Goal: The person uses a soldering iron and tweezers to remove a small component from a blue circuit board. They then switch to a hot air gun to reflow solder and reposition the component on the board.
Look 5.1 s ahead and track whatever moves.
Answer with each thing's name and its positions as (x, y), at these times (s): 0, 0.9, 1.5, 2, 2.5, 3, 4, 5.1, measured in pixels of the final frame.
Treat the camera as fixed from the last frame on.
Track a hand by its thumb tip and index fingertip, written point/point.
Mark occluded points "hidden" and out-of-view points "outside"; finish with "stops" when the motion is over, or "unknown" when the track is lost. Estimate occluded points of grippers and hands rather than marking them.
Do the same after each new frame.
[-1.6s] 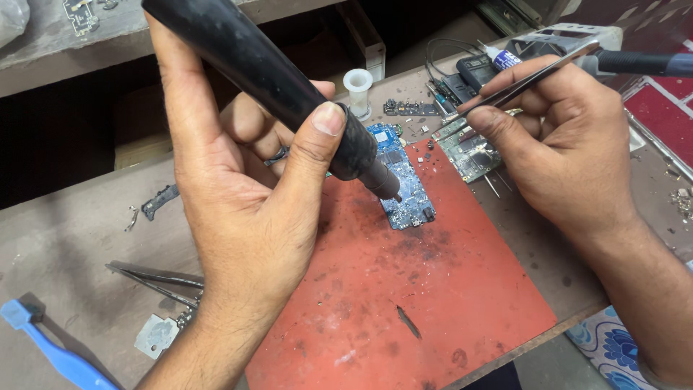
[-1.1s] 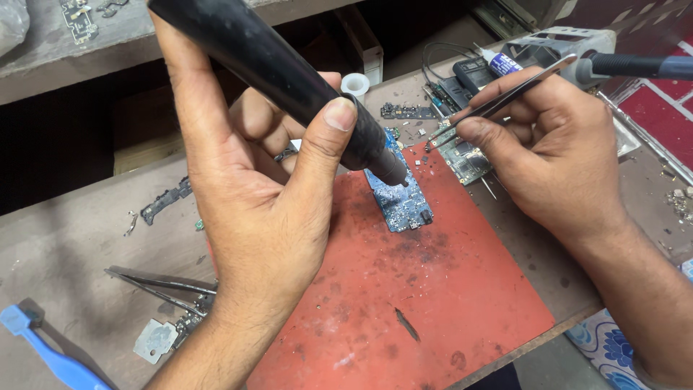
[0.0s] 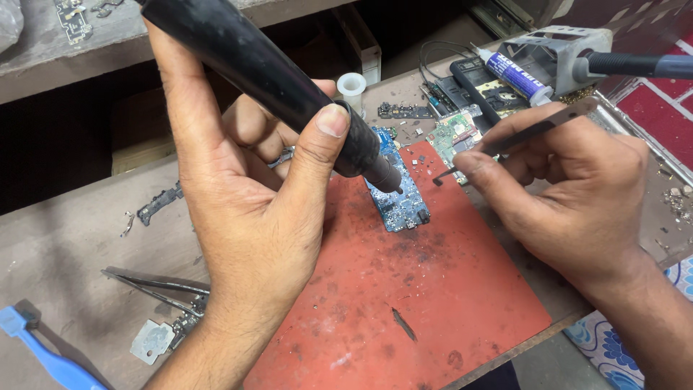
metal tweezers: (518, 138) (528, 138) (523, 143) (509, 131) (495, 135) (504, 142) (517, 146) (472, 133)
tiny dark electronic component: (437, 182) (436, 187) (432, 195) (432, 196) (433, 194) (435, 189) (435, 188) (399, 193)
left hand: (336, 110)/(161, 10) (334, 112)/(164, 12) (334, 114)/(167, 16) (336, 117)/(171, 15) (335, 117)/(169, 16) (331, 118)/(171, 20) (331, 117)/(172, 19) (319, 115)/(154, 13)
right hand: (471, 155)/(495, 141) (488, 154)/(498, 137) (478, 162)/(489, 144) (467, 155)/(484, 147) (454, 155)/(471, 145) (463, 160)/(469, 143) (471, 163)/(491, 140) (448, 158)/(452, 132)

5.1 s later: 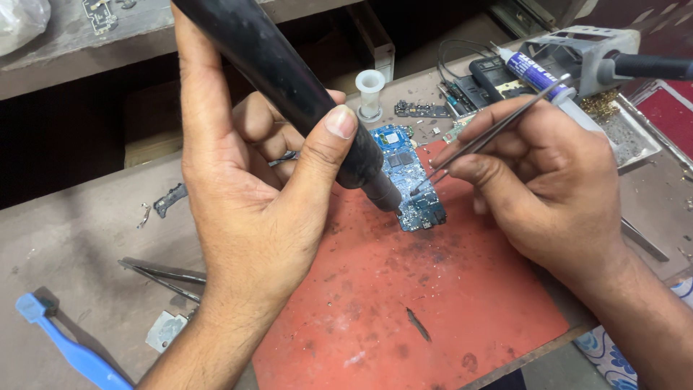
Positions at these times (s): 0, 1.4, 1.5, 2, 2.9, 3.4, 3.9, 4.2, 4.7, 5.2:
black hot air gun: (295, 91) (297, 95) (304, 96) (306, 96) (303, 93) (308, 93) (303, 99) stops
metal tweezers: (492, 132) (485, 143) (494, 137) (493, 138) (492, 139) (488, 141) (491, 142) (494, 140) (490, 144) (488, 147)
tiny dark electronic component: (415, 192) (414, 202) (419, 199) (419, 202) (419, 202) (416, 204) (419, 206) (419, 203) (416, 205) (415, 208)
left hand: (340, 111)/(180, 6) (345, 117)/(193, 13) (352, 117)/(197, 10) (356, 120)/(202, 15) (355, 118)/(201, 13) (357, 121)/(202, 13) (355, 122)/(202, 16) (352, 122)/(199, 22) (344, 120)/(189, 25) (347, 123)/(192, 27)
right hand: (465, 157)/(471, 131) (463, 167)/(464, 137) (468, 162)/(470, 129) (468, 164)/(470, 132) (466, 164)/(469, 130) (465, 165)/(467, 134) (465, 166)/(468, 130) (462, 164)/(469, 124) (463, 168)/(466, 127) (461, 171)/(463, 131)

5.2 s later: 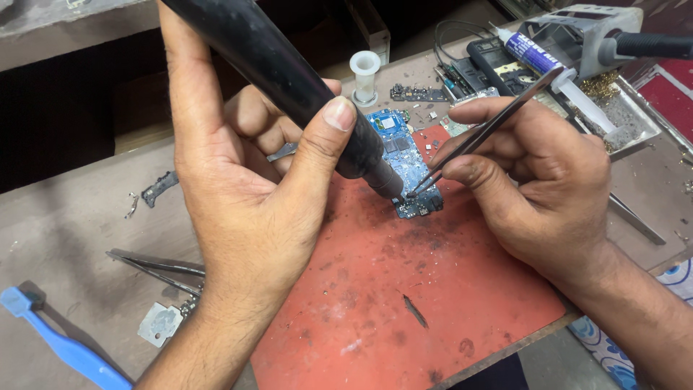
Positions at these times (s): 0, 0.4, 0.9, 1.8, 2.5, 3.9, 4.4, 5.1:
metal tweezers: (487, 130) (486, 124) (487, 116) (485, 119) (484, 119) (472, 129) stops
left hand: (337, 104)/(167, 1) (337, 100)/outside (342, 88)/outside (339, 93)/outside (332, 104)/(167, 1) (331, 99)/(177, 1) stops
right hand: (459, 155)/(461, 113) (459, 155)/(459, 109) (460, 146)/(460, 99) (458, 148)/(456, 110) (458, 149)/(456, 110) (449, 161)/(443, 116) stops

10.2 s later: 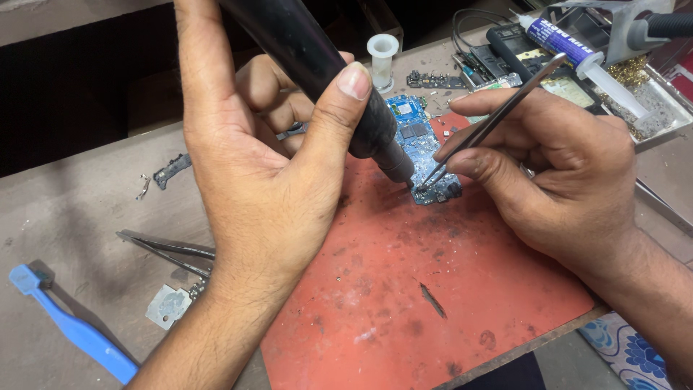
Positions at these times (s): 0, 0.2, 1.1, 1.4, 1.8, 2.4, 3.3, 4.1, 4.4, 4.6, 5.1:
metal tweezers: (493, 120) (494, 121) (493, 119) (491, 118) (489, 117) (532, 92) (499, 118) stops
right hand: (466, 152)/(465, 106) (462, 152)/(461, 104) (461, 150)/(457, 103) (459, 150)/(455, 101) (456, 152)/(454, 103) (484, 129)/(492, 98) (468, 147)/(472, 127) stops

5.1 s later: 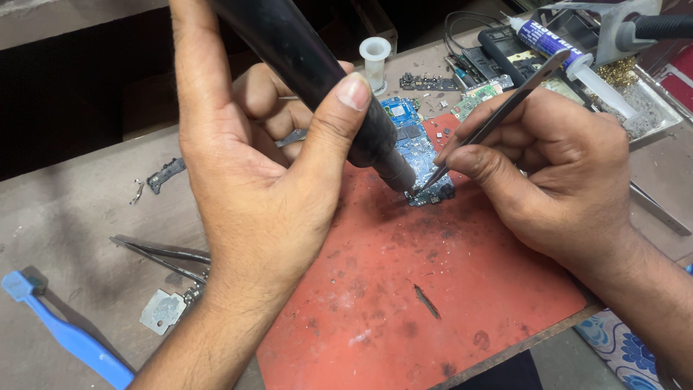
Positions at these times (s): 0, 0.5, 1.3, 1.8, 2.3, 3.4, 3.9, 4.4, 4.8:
black hot air gun: (312, 69) (317, 71) (317, 70) (315, 70) (317, 71) (328, 76) (329, 78) (306, 61) (306, 62)
left hand: (353, 78)/outside (358, 89)/outside (359, 86)/outside (357, 83)/outside (357, 88)/outside (381, 107)/outside (382, 110)/outside (353, 84)/outside (351, 85)/outside

